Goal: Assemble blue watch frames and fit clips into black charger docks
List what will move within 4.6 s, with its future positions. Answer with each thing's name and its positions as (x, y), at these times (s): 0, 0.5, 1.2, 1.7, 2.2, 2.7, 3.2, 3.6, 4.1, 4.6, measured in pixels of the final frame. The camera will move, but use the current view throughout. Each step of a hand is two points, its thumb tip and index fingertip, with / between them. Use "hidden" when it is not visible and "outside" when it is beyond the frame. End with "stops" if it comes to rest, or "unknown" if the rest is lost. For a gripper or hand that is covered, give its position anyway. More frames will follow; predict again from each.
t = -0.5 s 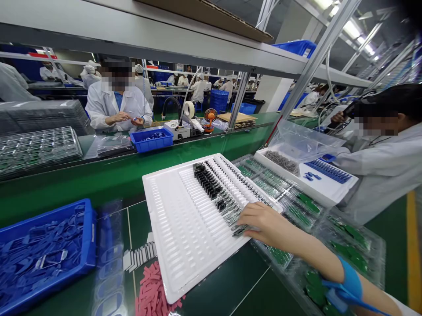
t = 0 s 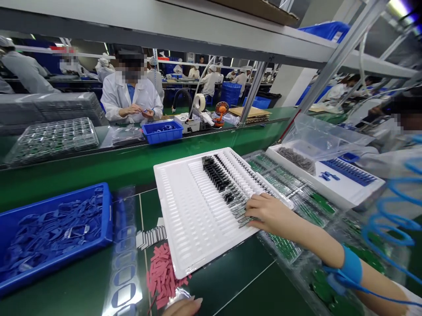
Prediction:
stack of small black panels: hidden (239, 229) outside (205, 315) outside outside outside outside outside outside
right hand: (248, 222)/(249, 220) (242, 233)/(243, 232) (242, 216)/(241, 212) (234, 308)/(229, 294) (229, 226)/(225, 218) (228, 219)/(226, 219) outside/(202, 306) (231, 199)/(227, 196) stops

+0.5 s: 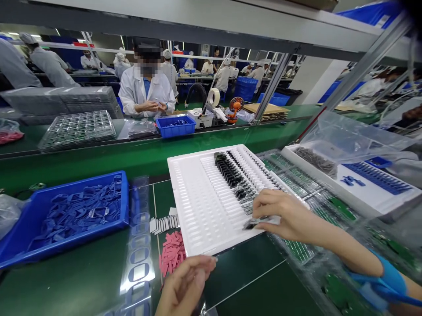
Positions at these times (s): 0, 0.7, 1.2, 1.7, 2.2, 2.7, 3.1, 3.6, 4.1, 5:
stack of small black panels: (253, 223) (207, 306) (215, 298) (210, 306) (202, 298) (217, 304) (212, 303) (212, 306) (209, 308) (221, 304)
left hand: (205, 263)/(213, 252) (204, 256)/(217, 304) (211, 249)/(231, 271) (203, 257)/(227, 291) (195, 249)/(213, 273) (203, 256)/(228, 277) (204, 256)/(219, 278) (204, 256)/(219, 279) (204, 258)/(216, 280) unknown
right hand: (255, 227)/(256, 226) (254, 212)/(253, 208) (247, 294)/(242, 281) (242, 220)/(237, 212) (241, 213)/(238, 212) (217, 305)/(214, 289) (243, 195)/(239, 191) (244, 195)/(242, 192) (242, 195)/(241, 193) outside/(224, 301)

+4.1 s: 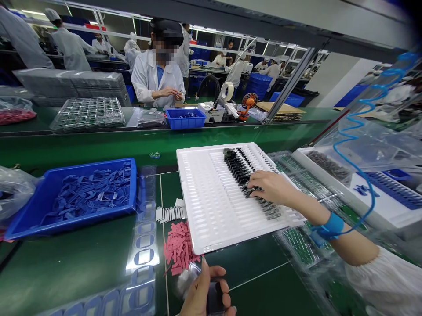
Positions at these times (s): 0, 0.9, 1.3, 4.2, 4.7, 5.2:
stack of small black panels: (214, 298) (231, 291) (220, 281) hidden outside outside
right hand: (251, 192)/(250, 190) (238, 310)/(233, 292) (228, 283)/(213, 258) outside outside/(5, 314) outside

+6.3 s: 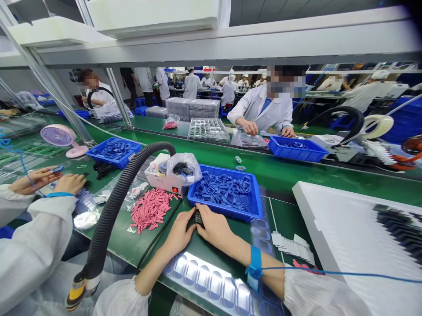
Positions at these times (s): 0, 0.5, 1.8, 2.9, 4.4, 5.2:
stack of small black panels: (196, 219) (200, 215) (210, 211) stops
left hand: (192, 224)/(197, 208) (194, 222)/(198, 210) outside (397, 259)/outside (391, 261)/outside (359, 249)/(392, 270)
right hand: (200, 224)/(196, 205) (205, 225)/(208, 214) outside outside outside outside/(396, 272)

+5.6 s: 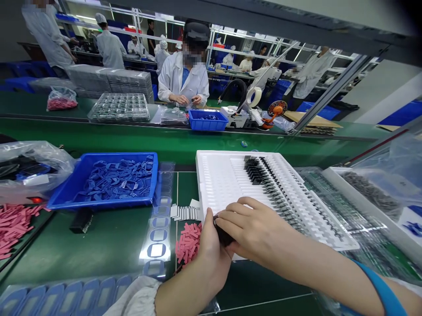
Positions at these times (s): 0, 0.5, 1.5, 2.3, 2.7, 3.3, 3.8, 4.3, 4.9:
stack of small black panels: (224, 233) (227, 230) (235, 233) (227, 226) (226, 227) (228, 230) (233, 239) (223, 227) (224, 222)
left hand: (213, 208)/(228, 209) (217, 208)/(231, 209) (218, 201)/(246, 204) (216, 200)/(228, 205) (217, 200)/(228, 207) (221, 203)/(231, 210) (226, 207)/(242, 218) (219, 205)/(228, 210) (221, 202)/(228, 207)
right hand: (227, 237)/(219, 229) (228, 234)/(221, 222) (234, 242)/(235, 236) (257, 179)/(254, 173) (257, 178)/(255, 173) (257, 181)/(259, 177) (236, 241)/(230, 227) (255, 174)/(254, 172) (249, 208)/(244, 201)

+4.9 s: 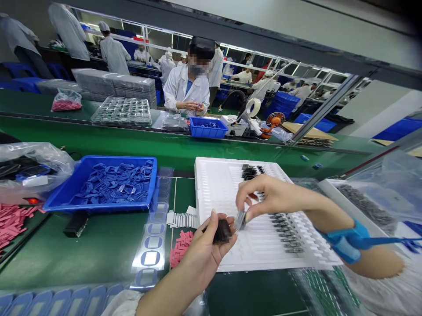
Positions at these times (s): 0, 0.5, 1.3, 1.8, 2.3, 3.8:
stack of small black panels: (220, 231) (222, 238) (210, 235) (189, 246) (131, 248) (83, 278)
left hand: (217, 210)/(225, 217) (222, 224)/(226, 223) (209, 220)/(214, 219) (187, 228)/(194, 226) (133, 231)/(138, 230) (60, 250)/(105, 242)
right hand: (244, 218)/(240, 211) (242, 182)/(239, 180) (238, 199)/(239, 193) (189, 248)/(182, 231) (118, 275)/(120, 230) (84, 295)/(53, 271)

